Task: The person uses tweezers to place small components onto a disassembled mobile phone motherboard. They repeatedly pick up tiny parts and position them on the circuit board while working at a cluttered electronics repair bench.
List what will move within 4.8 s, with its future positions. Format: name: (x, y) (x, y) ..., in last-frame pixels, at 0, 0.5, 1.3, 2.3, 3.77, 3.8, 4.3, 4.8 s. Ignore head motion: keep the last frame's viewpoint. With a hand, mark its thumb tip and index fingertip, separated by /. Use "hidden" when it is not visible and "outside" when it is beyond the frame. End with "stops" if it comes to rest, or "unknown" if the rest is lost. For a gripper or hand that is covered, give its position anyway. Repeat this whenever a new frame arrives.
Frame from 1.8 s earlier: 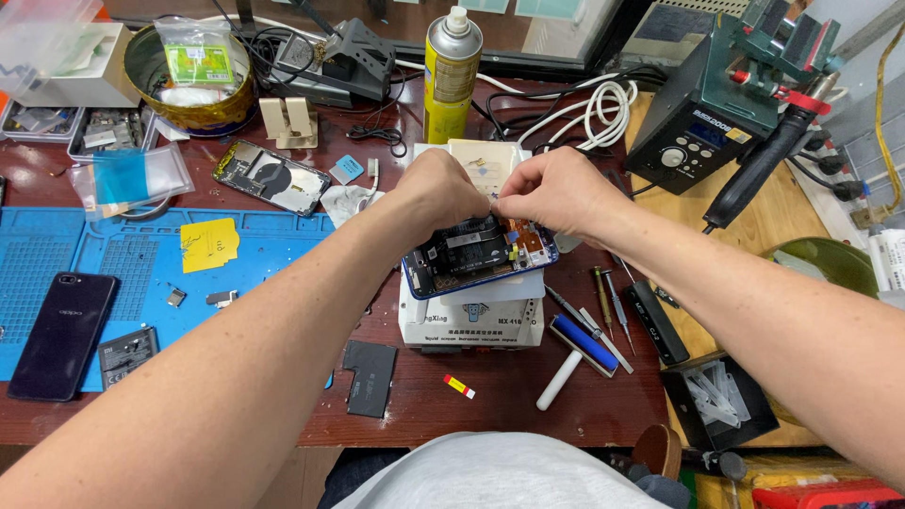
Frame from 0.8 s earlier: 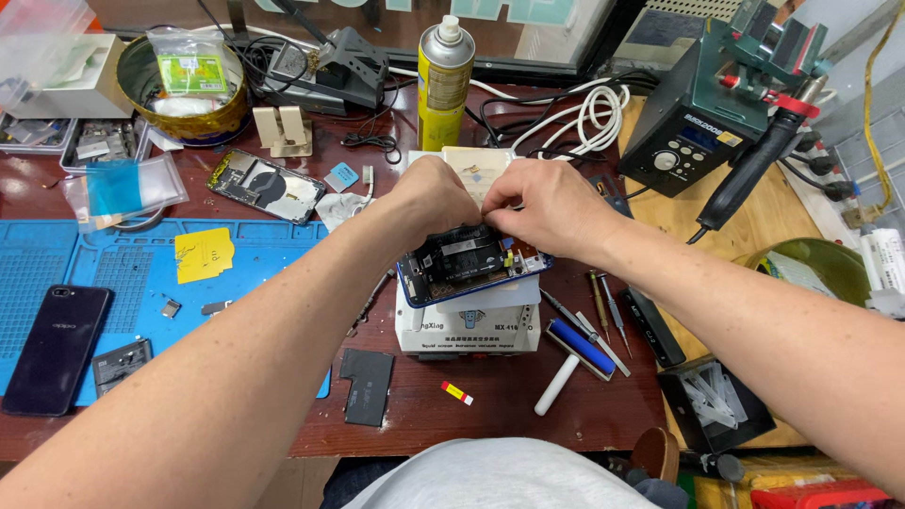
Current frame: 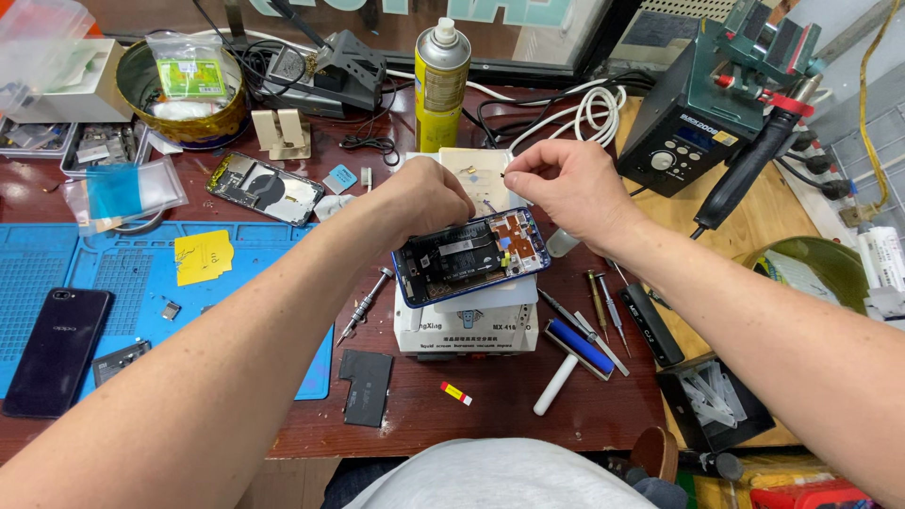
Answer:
tiny dark phone button piece: (503, 175) (502, 142) (498, 159) (490, 206) (488, 205) (489, 205) (486, 205) hidden
left hand: (465, 220)/(472, 218) (488, 150)/(493, 137) (498, 157)/(507, 151) (462, 213)/(475, 204) (475, 216)/(464, 209) (476, 217)/(464, 209) (468, 218)/(468, 212) (455, 228)/(469, 216)
right hand: (510, 178)/(510, 176) (513, 146)/(508, 143) (514, 159)/(499, 147) (504, 207)/(507, 203) (498, 208)/(495, 204) (498, 209)/(496, 205) (493, 215)/(500, 206) (489, 218)/(505, 202)

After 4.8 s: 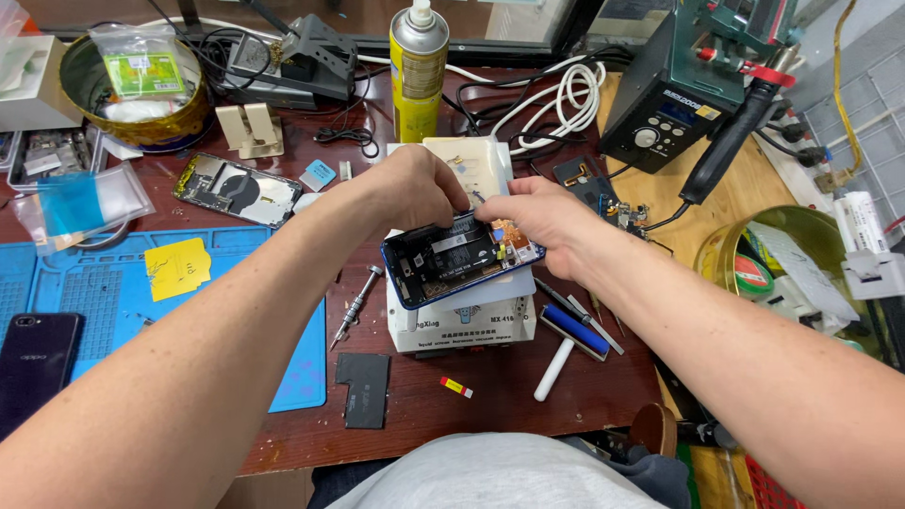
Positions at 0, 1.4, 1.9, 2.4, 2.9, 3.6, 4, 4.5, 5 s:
tiny dark phone button piece: hidden (504, 200) (481, 197) (489, 182) (499, 166) (495, 204) (493, 206) (496, 196) (494, 196)
left hand: (447, 226)/(461, 212) (459, 227)/(465, 215) (458, 228)/(464, 215) (457, 228)/(462, 214) (463, 226)/(467, 213) (464, 220)/(470, 210) (465, 221)/(470, 205) (458, 221)/(480, 204) (454, 221)/(475, 204)
right hand: (482, 213)/(497, 195) (518, 202)/(513, 191) (489, 199)/(505, 192) (495, 191)/(495, 191) (505, 167)/(504, 159) (505, 198)/(489, 180) (502, 201)/(487, 178) (509, 193)/(493, 179) (509, 193)/(496, 187)

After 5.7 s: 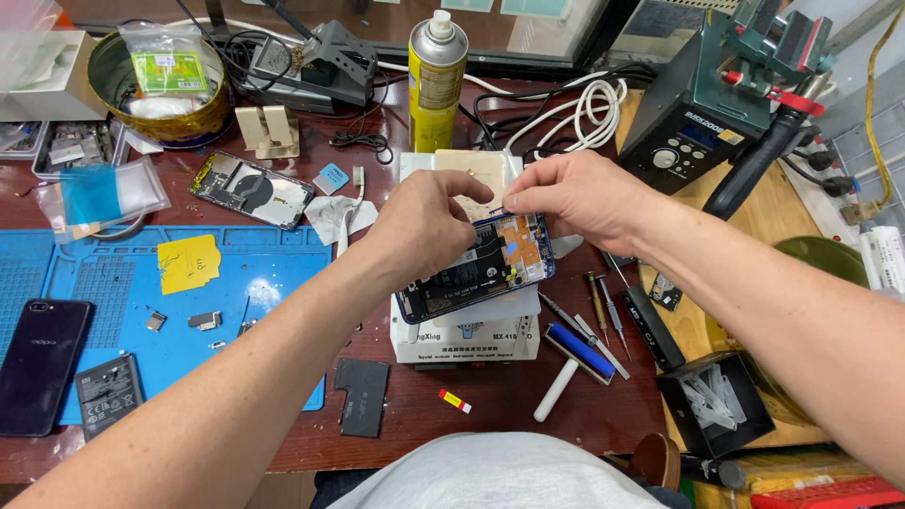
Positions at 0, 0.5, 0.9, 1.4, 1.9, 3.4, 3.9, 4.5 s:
opened blue phone chassis: (474, 269) (473, 267) (474, 268) (474, 269) (475, 270) (478, 271) (480, 268) (456, 235)
tiny dark phone button piece: (498, 211) (502, 215) (501, 215) (510, 214) (503, 216) (513, 199) (525, 182) (529, 173)
left hand: (463, 234)/(486, 203) (464, 234)/(489, 216) (461, 232)/(487, 212) (467, 236)/(489, 220) (465, 236)/(489, 219) (476, 243)/(491, 228) (481, 242)/(494, 225) (451, 209)/(479, 195)
right hand: (507, 202)/(504, 204) (514, 209)/(510, 210) (514, 209)/(511, 210) (529, 219)/(514, 212) (513, 210)/(509, 215) (522, 198)/(519, 195) (535, 178)/(524, 184) (544, 171)/(533, 169)

